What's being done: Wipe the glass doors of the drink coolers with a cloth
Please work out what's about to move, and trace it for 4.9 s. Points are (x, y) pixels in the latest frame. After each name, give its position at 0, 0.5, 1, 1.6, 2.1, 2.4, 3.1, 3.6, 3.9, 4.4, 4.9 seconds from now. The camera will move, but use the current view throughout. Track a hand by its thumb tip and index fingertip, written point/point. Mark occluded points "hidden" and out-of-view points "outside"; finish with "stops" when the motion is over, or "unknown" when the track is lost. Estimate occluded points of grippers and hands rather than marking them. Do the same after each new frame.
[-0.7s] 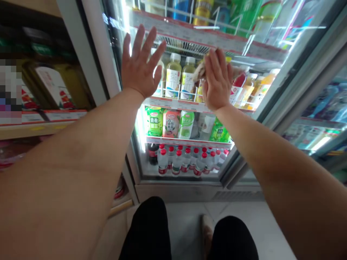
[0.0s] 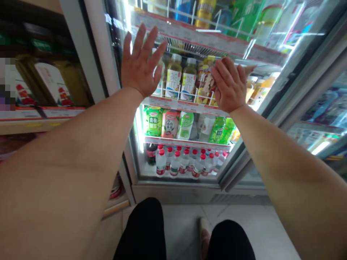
beige patterned cloth: (225, 78) (230, 75) (233, 75) (244, 73) (243, 75) (231, 78) (237, 76) (239, 77) (235, 79) (225, 66) (201, 72)
right hand: (216, 89)/(211, 68) (226, 83)/(228, 59) (230, 81)/(234, 59) (236, 79)/(245, 55) (236, 81)/(241, 58) (228, 86)/(230, 64) (233, 84)/(240, 60) (236, 83)/(244, 61) (233, 85)/(238, 63) (219, 77)/(218, 52) (195, 79)/(184, 56)

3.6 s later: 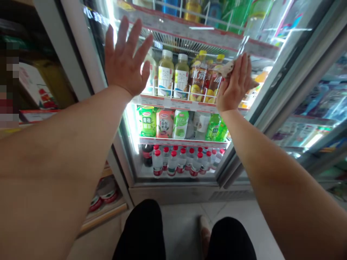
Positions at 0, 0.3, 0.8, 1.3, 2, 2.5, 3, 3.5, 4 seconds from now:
beige patterned cloth: (232, 72) (228, 74) (216, 61) (192, 67) (192, 60) (193, 51) (169, 60) (180, 45) (184, 44)
left hand: (146, 71)/(153, 36) (148, 71)/(154, 36) (149, 70)/(154, 36) (147, 69)/(154, 36) (145, 68)/(154, 36) (146, 66)/(154, 37) (151, 65)/(153, 38) (148, 67)/(154, 37) (147, 68)/(154, 37)
right hand: (229, 78)/(236, 56) (226, 80)/(230, 57) (210, 73)/(209, 46) (186, 75)/(173, 51) (187, 71)/(179, 44) (188, 67)/(187, 54) (176, 87)/(165, 72) (180, 81)/(170, 60) (182, 77)/(174, 57)

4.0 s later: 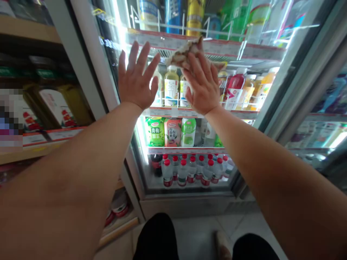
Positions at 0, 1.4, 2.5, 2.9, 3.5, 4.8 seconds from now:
beige patterned cloth: (189, 56) (190, 69) (194, 67) (179, 75) (185, 74) (182, 81)
left hand: (155, 82)/(160, 54) (159, 80)/(159, 55) (161, 79)/(159, 57) (162, 79)/(159, 56) (162, 78)/(158, 56) (159, 79)/(159, 56)
right hand: (188, 87)/(180, 69) (190, 88)/(184, 74) (191, 89)/(185, 74) (186, 94)/(177, 79) (189, 91)/(180, 78) (189, 98)/(177, 87)

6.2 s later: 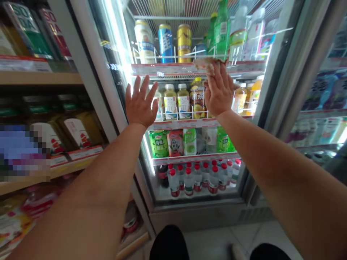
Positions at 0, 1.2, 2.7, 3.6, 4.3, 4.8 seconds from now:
beige patterned cloth: (211, 66) (211, 73) (214, 76) (174, 94) (174, 110) (180, 115)
left hand: (158, 100)/(157, 83) (159, 100)/(156, 83) (158, 102)/(158, 82) (156, 100)/(157, 83) (185, 126)/(182, 106) (184, 123)/(193, 117)
right hand: (207, 89)/(205, 71) (206, 94)/(204, 76) (206, 98)/(202, 81) (181, 110)/(170, 102) (183, 124)/(173, 120) (221, 111)/(219, 94)

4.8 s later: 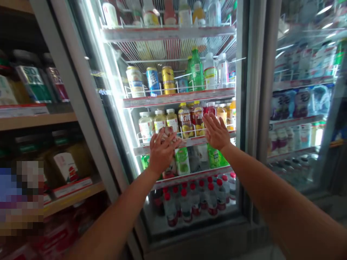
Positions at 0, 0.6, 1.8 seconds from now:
beige patterned cloth: (169, 139) (178, 125) hidden
left hand: (173, 146)/(181, 140) (183, 133)/(191, 119) unknown

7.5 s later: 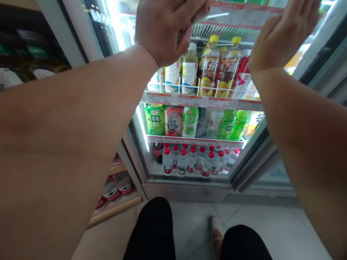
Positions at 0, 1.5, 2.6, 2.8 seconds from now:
beige patterned cloth: (187, 18) (194, 10) (175, 38) (187, 64)
left hand: (186, 26)/outside (186, 30)/outside (185, 57)/(164, 23) (193, 82)/(193, 51)
right hand: (275, 20)/outside (264, 38)/outside (238, 73)/(247, 43) (236, 75)/(247, 45)

